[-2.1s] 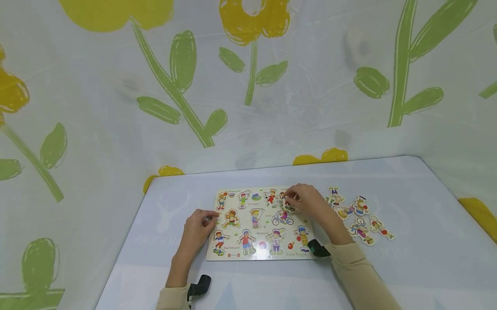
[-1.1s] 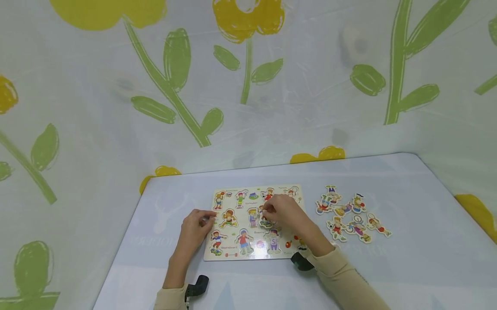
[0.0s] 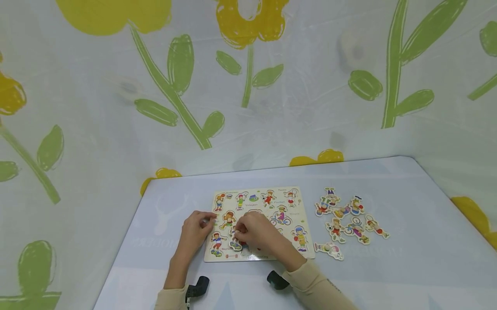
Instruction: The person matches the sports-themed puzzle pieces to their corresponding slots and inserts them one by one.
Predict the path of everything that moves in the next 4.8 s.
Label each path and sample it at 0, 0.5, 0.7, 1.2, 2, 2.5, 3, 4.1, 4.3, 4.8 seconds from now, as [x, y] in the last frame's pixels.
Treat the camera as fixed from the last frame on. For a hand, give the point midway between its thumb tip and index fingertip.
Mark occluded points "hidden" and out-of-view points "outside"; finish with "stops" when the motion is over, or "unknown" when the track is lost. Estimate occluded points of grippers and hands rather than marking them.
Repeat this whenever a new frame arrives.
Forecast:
skateboarding child puzzle piece: [236, 239] [223, 244] [219, 245] stops
right hand: [235, 235] [223, 239] [218, 241] [215, 242] [217, 244] [223, 246] [243, 232] [300, 210] [309, 207] [319, 207]

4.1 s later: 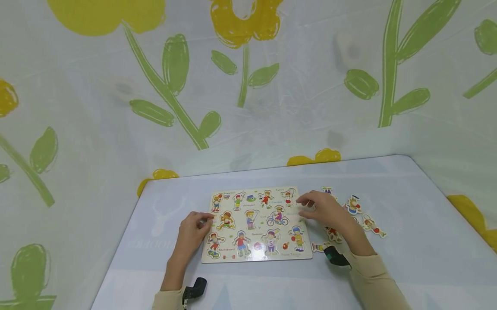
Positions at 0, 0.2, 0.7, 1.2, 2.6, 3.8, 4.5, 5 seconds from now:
skating child in blue helmet puzzle piece: [320, 205] [320, 205] [320, 206] [321, 206] [321, 207] [305, 214] [285, 222] [273, 229]
right hand: [298, 210] [306, 207] [316, 207] [318, 209] [317, 210] [301, 213] [282, 223] [269, 231]

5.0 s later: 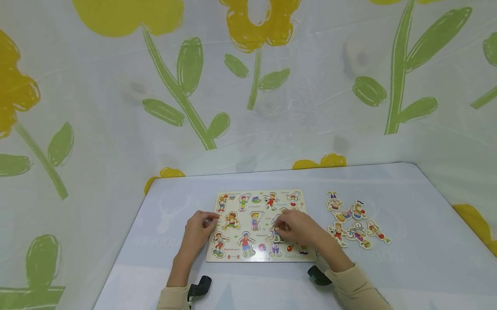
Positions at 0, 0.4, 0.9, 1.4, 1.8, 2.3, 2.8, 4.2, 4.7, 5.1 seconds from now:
skating child in blue helmet puzzle piece: [278, 230] [267, 237] [253, 242] [248, 243] stops
right hand: [274, 232] [263, 237] [249, 243] [243, 244] [241, 246] [241, 246] [242, 246] [257, 240] [272, 241] [294, 238]

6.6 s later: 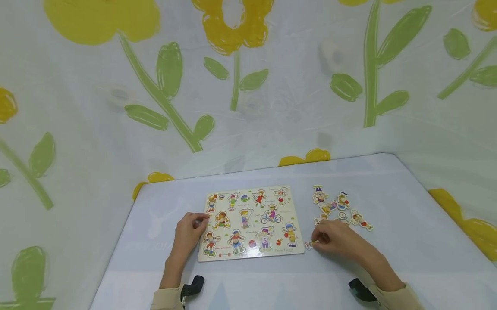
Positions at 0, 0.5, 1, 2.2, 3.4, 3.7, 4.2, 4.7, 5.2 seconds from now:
child in green shirt puzzle piece: [318, 242] [323, 242] [325, 240] [319, 236] [272, 215] [257, 211] [243, 206] [233, 202] [232, 201]
right hand: [314, 246] [321, 247] [322, 243] [318, 237] [270, 216] [254, 212] [239, 207] [230, 202] [229, 201]

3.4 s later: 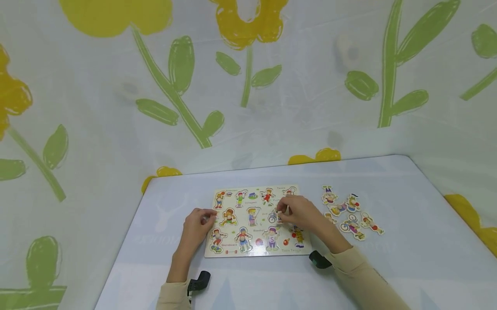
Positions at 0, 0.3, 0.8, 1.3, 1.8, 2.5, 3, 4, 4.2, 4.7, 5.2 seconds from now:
child in green shirt puzzle piece: [280, 215] [265, 210] [251, 205] [241, 200] stops
right hand: [277, 215] [262, 211] [246, 205] [238, 200] [236, 199] [237, 199] [244, 204] [269, 213] [275, 214] [300, 211] [319, 206]

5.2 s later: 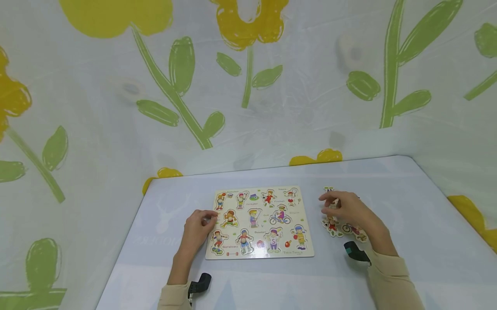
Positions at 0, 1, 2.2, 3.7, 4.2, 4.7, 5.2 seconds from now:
golfing child in purple puzzle piece: hidden [340, 211] [341, 211] [313, 209] [293, 210] [280, 213] [267, 216]
right hand: [321, 207] [338, 211] [337, 212] [312, 208] [290, 211] [277, 214] [264, 217]

